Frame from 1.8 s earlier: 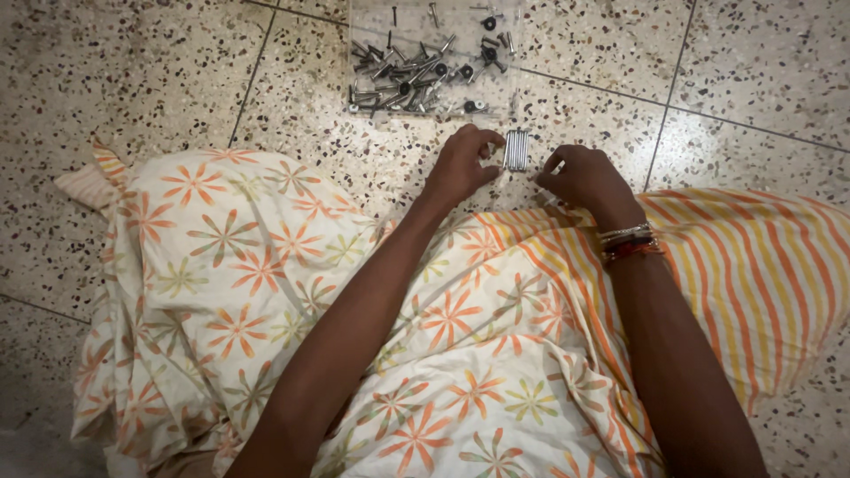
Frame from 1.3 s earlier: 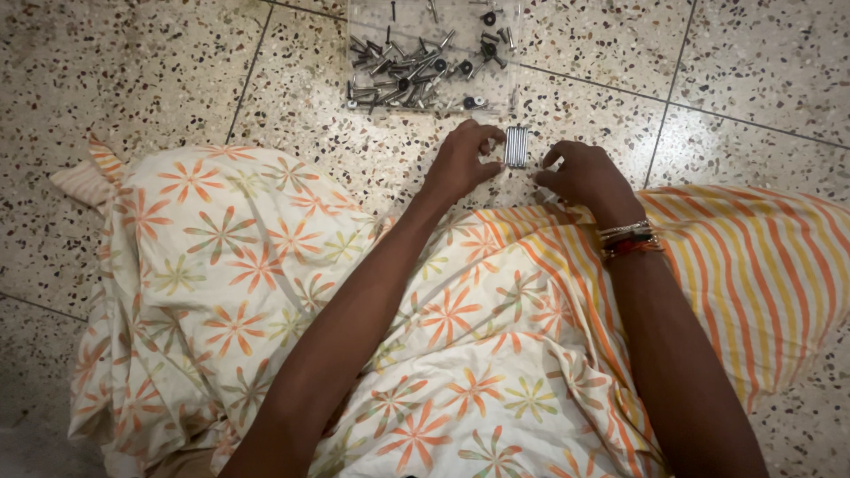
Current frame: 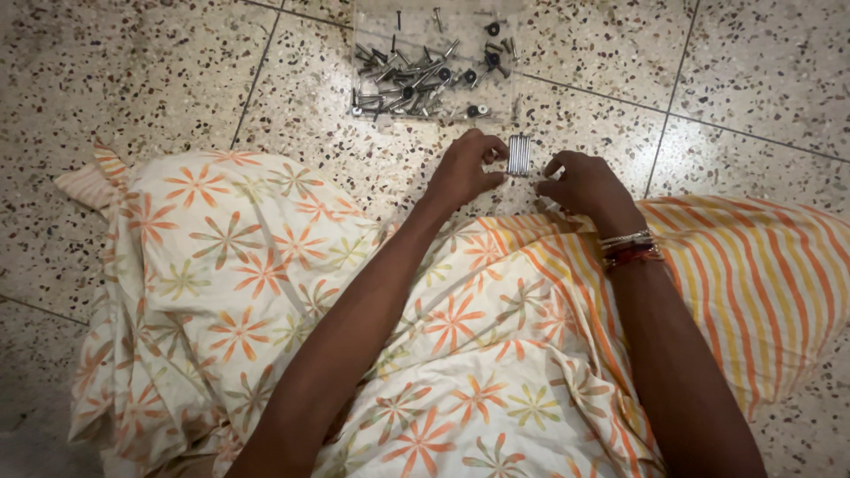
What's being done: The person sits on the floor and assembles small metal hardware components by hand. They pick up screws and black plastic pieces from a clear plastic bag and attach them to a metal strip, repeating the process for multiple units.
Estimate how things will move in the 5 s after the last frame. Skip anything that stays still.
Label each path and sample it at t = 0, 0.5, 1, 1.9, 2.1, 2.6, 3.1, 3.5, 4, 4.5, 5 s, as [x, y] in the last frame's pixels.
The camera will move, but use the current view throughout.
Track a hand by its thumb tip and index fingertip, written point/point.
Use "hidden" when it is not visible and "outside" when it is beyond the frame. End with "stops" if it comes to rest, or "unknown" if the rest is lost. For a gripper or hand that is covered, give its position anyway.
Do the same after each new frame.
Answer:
left hand: [504, 181]/[503, 156] [450, 120]/[456, 115] [365, 105]/[377, 88] [365, 109]/[379, 83] [379, 104]/[397, 86] [391, 113]/[409, 97] [392, 118]/[415, 89] [359, 94]/[360, 70] [355, 97]/[350, 70] [383, 113]/[388, 77] [387, 115]/[390, 81]
right hand: [540, 188]/[551, 178] [539, 188]/[553, 172] [531, 182]/[544, 164] [534, 177]/[540, 163] [538, 174]/[540, 164] [545, 173]/[540, 166] stops

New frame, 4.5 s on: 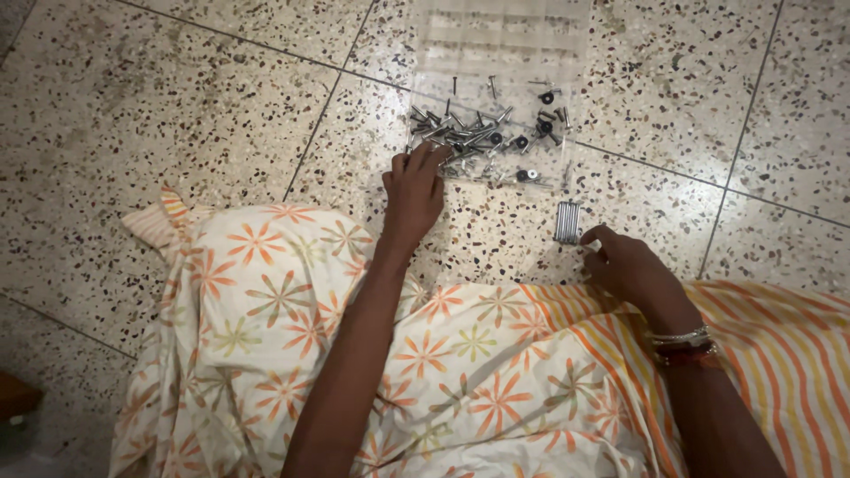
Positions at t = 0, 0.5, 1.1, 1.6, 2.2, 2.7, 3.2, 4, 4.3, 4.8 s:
left hand: [438, 181]/[446, 149] [442, 185]/[448, 154] [441, 188]/[441, 162] [447, 189]/[447, 164] [467, 176]/[470, 157] [459, 172]/[465, 160] [436, 152]/[434, 126] [375, 140]/[380, 136] [413, 166]/[410, 154] [409, 145]/[404, 140]

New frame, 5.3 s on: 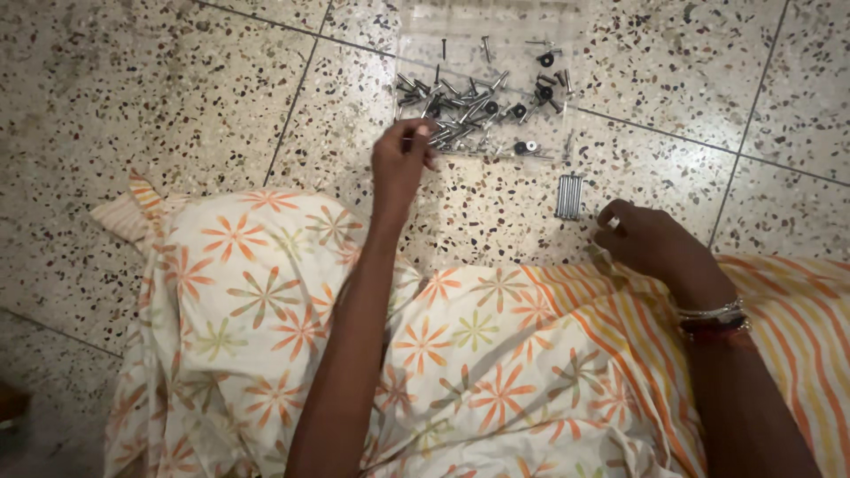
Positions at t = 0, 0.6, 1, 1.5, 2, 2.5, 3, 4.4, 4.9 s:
left hand: [425, 128]/[433, 123] [496, 197]/[481, 201] [413, 132]/[418, 132] [454, 125]/[453, 112] [471, 121]/[470, 109] [469, 113]/[467, 106] [470, 114]/[468, 103] [422, 109]/[422, 95] [409, 112]/[404, 93]

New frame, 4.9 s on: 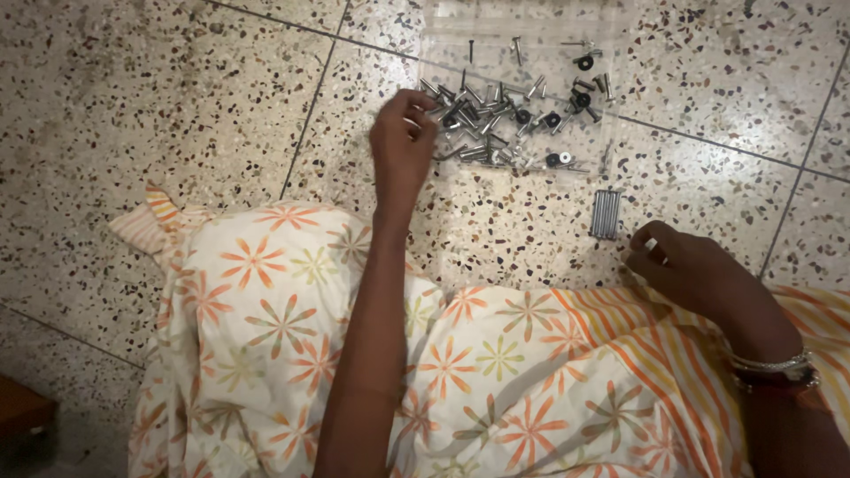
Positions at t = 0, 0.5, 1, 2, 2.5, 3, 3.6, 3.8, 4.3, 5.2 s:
left hand: [436, 125]/[431, 106] [420, 156]/[405, 143] [472, 172]/[464, 163] [450, 123]/[448, 118] [427, 107]/[428, 108] [423, 116]/[425, 116] [507, 153]/[510, 142] [481, 132]/[485, 122] [431, 111]/[432, 110] [416, 126]/[418, 108]

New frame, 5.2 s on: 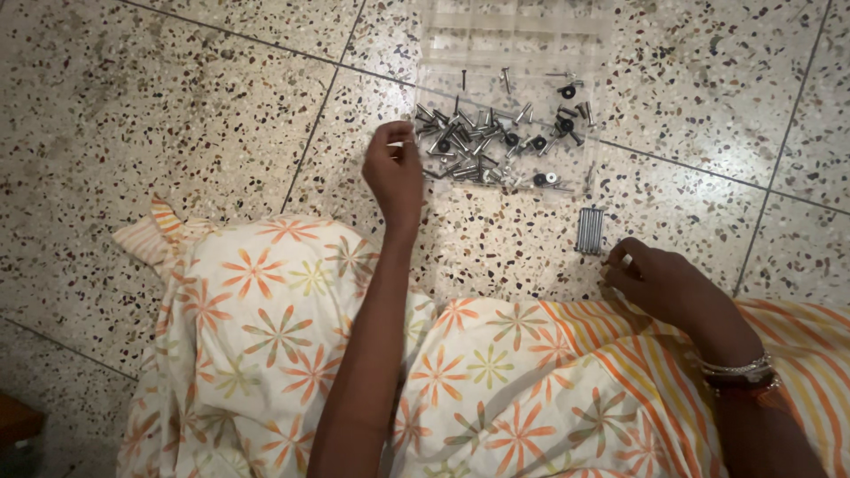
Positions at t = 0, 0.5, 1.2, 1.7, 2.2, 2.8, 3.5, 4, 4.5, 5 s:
long silver nail: hidden hidden [501, 113] [501, 113] [505, 108] [530, 149] [616, 235] [614, 234] [612, 235] hidden
left hand: [408, 147]/[410, 130] [418, 153]/[419, 136] [434, 147]/[431, 131] [422, 148]/[425, 130] [416, 144]/[422, 133] [443, 160]/[444, 146] [443, 174]/[455, 146] [475, 166]/[479, 151] [485, 136]/[487, 139] [559, 232]/[563, 222]
right hand: [607, 276]/[617, 268] [607, 275]/[618, 267] [606, 269]/[612, 263] [513, 163]/[504, 129] [503, 132]/[505, 124] [529, 156]/[540, 159] [616, 251]/[604, 220] [617, 248]/[605, 218] [619, 244]/[607, 218] [634, 234]/[624, 205]

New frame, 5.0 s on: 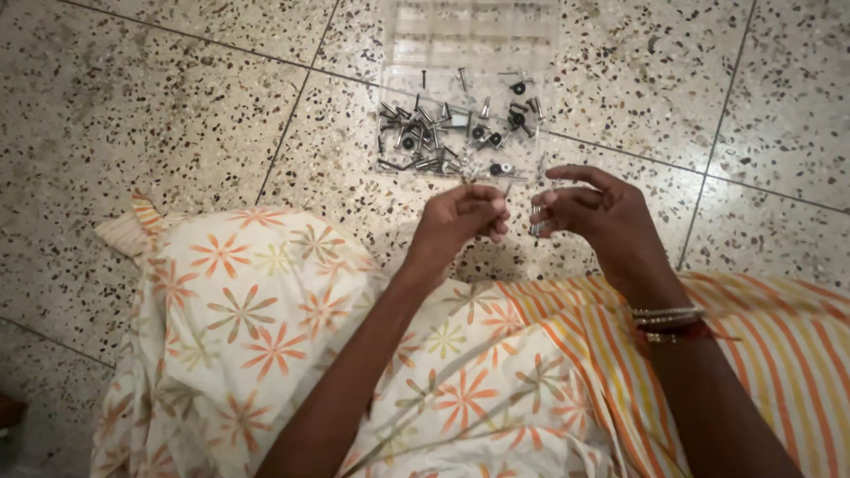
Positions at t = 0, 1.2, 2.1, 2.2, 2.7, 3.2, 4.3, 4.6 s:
thin silver nail: [507, 191] [544, 216] [509, 234] [504, 243] [513, 248] [525, 209] [524, 220] [524, 219]
left hand: [494, 207]/[501, 200] [512, 237]/[516, 229] [501, 226]/[506, 212] [500, 227]/[505, 214] [507, 234]/[509, 224] [522, 207]/[524, 202] [519, 229]/[518, 207] [522, 229]/[520, 205]
right hand: [553, 203]/[548, 180] [553, 219]/[546, 211] [520, 246]/[519, 232] [515, 255]/[513, 242] [518, 266]/[522, 247] [587, 216]/[600, 222] [579, 233]/[592, 230] [582, 234]/[591, 233]

